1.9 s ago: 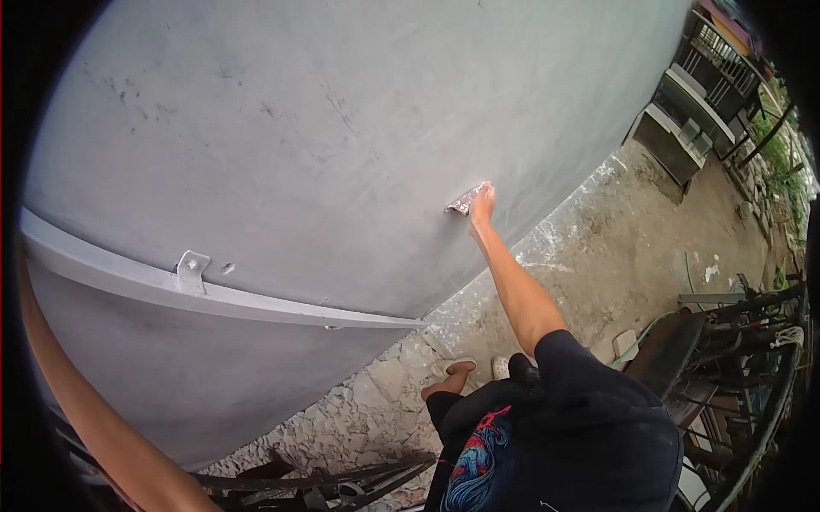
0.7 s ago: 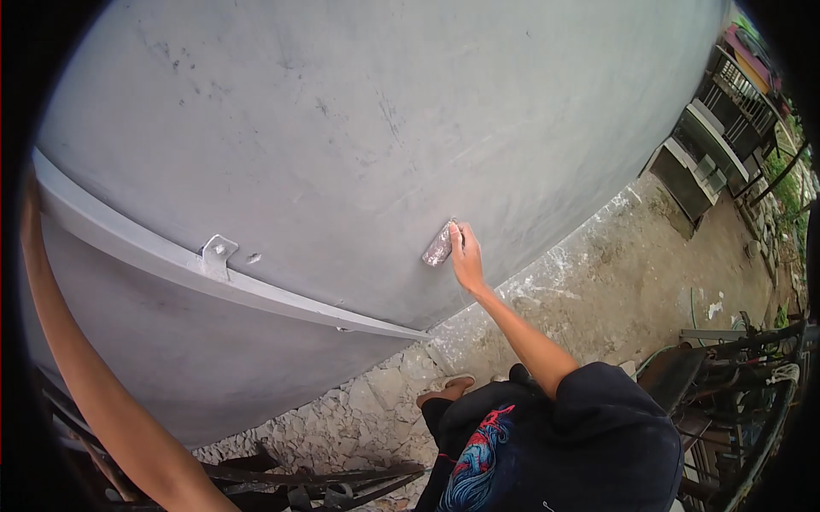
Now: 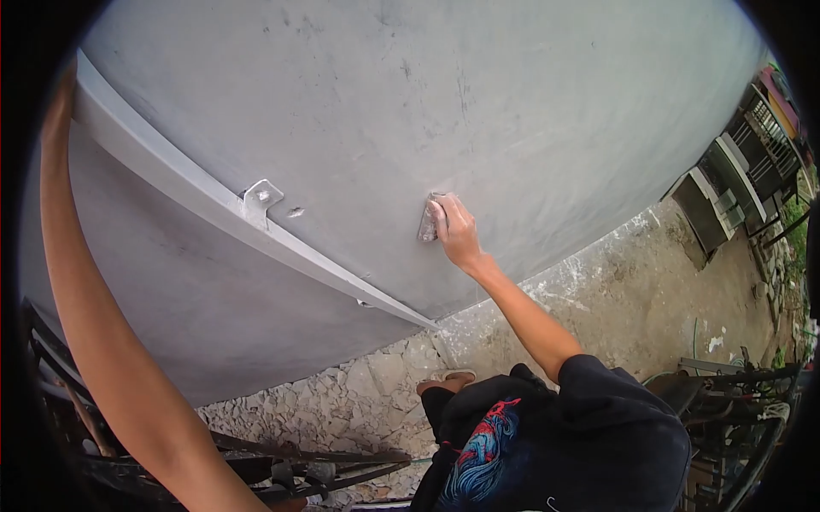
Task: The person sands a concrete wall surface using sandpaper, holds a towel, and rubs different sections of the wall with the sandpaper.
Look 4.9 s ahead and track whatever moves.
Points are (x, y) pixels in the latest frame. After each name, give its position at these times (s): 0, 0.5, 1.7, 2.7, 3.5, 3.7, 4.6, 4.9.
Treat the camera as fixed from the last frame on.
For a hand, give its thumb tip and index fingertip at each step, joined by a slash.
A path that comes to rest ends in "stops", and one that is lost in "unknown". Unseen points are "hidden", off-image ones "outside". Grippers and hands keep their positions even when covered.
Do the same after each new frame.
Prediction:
folded sandpaper sheet: (429, 219) (466, 276) (594, 397) (476, 329) (308, 333) (268, 343) (86, 216) (93, 197)
right hand: (432, 207)/(434, 202) (464, 267)/(465, 265) (606, 376)/(604, 380) (473, 313)/(477, 314) (299, 320)/(307, 314) (256, 324)/(267, 323) unknown

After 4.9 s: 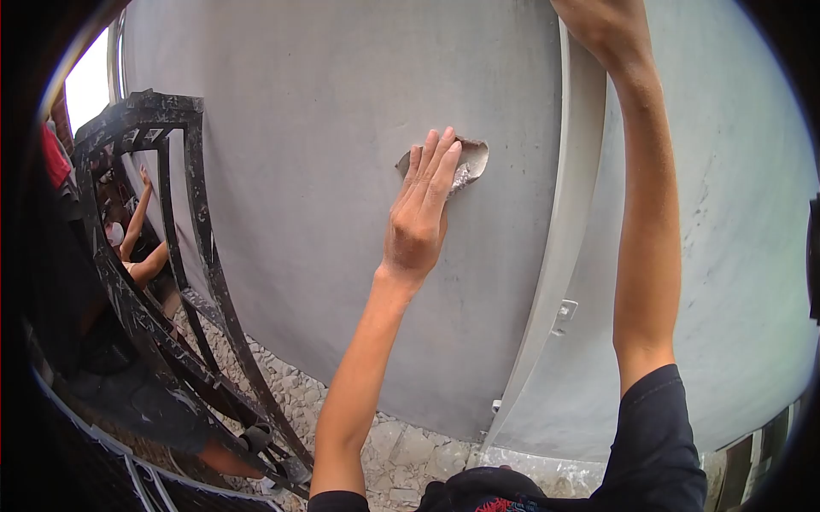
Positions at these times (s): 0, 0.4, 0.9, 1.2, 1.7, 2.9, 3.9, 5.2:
folded sandpaper sheet: (448, 163) (447, 199) (449, 196) (449, 195) (448, 195) (464, 31) (464, 256) (417, 311)
left hand: (441, 181)/(461, 147) (447, 204)/(455, 175) (459, 218)/(457, 179) (458, 219)/(458, 180) (458, 219)/(458, 179) (474, 46)/(496, 11) (469, 250)/(481, 231) (422, 311)/(412, 293)

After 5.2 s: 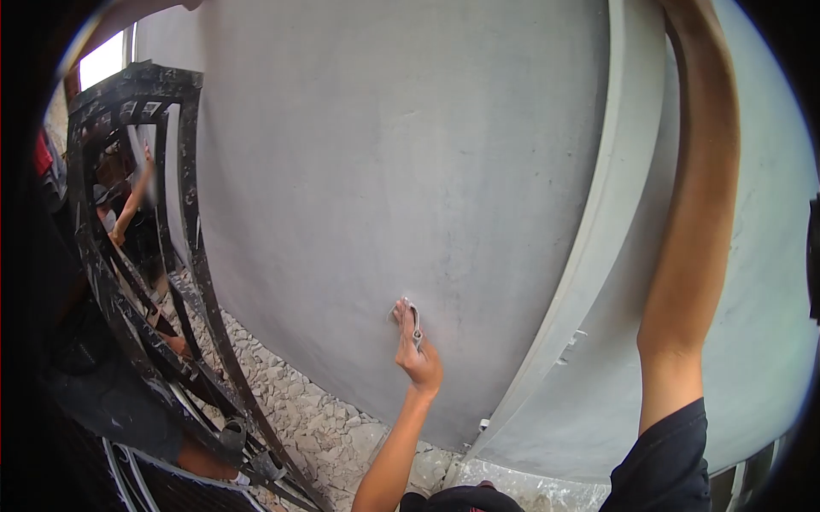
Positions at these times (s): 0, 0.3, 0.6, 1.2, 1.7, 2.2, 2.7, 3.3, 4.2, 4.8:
folded sandpaper sheet: (410, 324) (427, 405) (444, 470) (680, 508) hidden hidden hidden hidden hidden hidden
left hand: (415, 324)/(406, 305) (431, 404)/(424, 392) (453, 464)/(448, 457) (691, 501)/(690, 488) unknown

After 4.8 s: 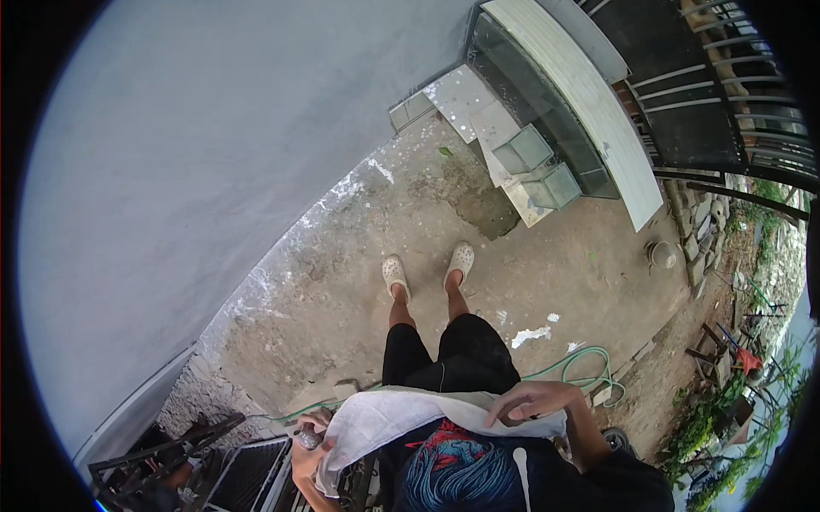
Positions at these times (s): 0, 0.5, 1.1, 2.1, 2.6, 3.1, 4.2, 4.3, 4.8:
folded sandpaper sheet: (307, 438) (293, 478) outside hidden hidden hidden hidden hidden hidden
white towel: (429, 408) (382, 425) outside hidden hidden (150, 502) hidden hidden hidden
left hand: (333, 442)/(316, 427) (313, 472)/(298, 466) outside unknown
right hand: (506, 417)/(488, 424) (459, 428)/(442, 421) (95, 419)/(91, 415) unknown

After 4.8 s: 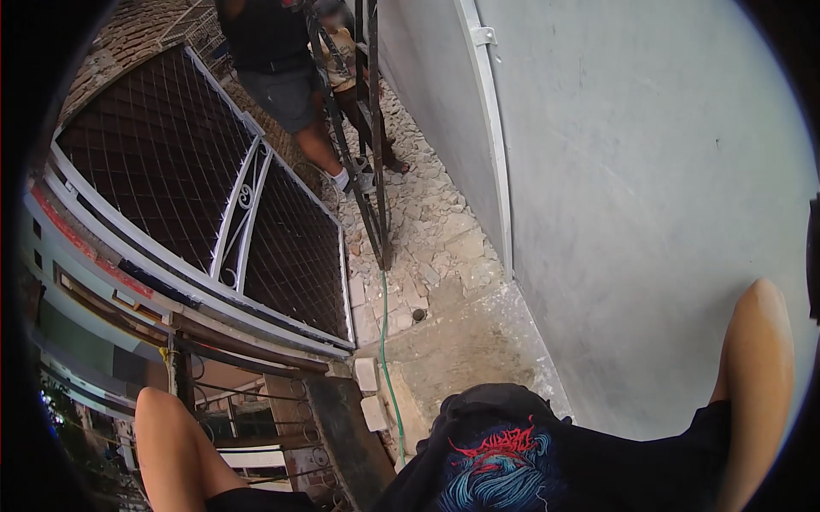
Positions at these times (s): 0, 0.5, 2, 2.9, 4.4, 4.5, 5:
folded sandpaper sheet: hidden hidden hidden hidden (534, 309) (531, 318) (475, 303)
left hand: (378, 386)/(388, 390) (392, 370)/(401, 374) (433, 402)/(437, 403) (404, 396)/(406, 396) (448, 397)/(477, 402) (469, 377)/(496, 391) (461, 476)/(455, 456)
right hand: (538, 212)/(527, 209) (523, 203)/(513, 199) (444, 413)/(432, 409) (419, 381)/(405, 374) (619, 498)/(666, 495) (616, 511)/(660, 501) (678, 490)/(689, 506)

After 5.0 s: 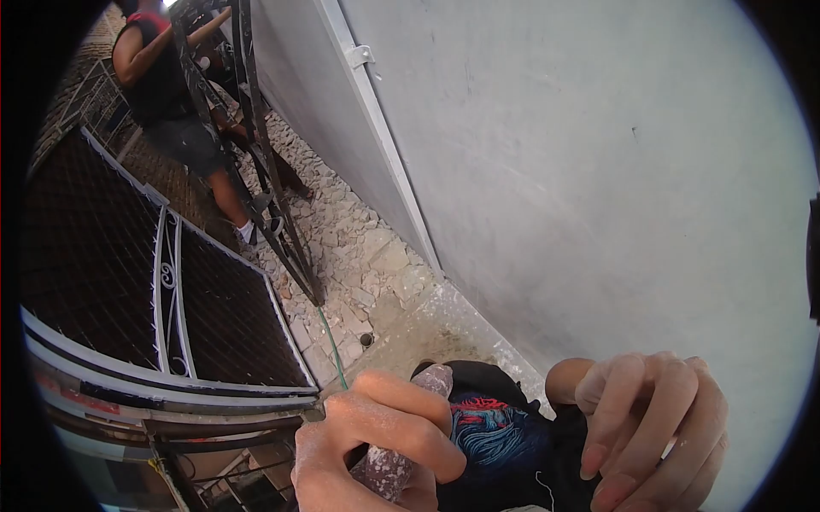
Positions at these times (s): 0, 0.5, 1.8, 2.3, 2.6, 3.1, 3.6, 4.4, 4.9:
folded sandpaper sheet: (404, 435) (277, 222) (286, 18) outside (301, 10) (289, 49) (302, 24) (313, 20) outside
left hand: outside (215, 314)/(204, 283) (292, 14)/(286, 14) outside (305, 13)/(300, 4) (292, 49)/(288, 44) (306, 33)/(298, 19) (323, 27)/(315, 15) outside
right hand: outside (355, 284)/(324, 250) (341, 34)/(332, 5) (349, 41)/(342, 13) (353, 42)/(344, 19) (352, 41)/(343, 23) (348, 38)/(338, 23) (350, 43)/(337, 28) (347, 42)/(332, 28)

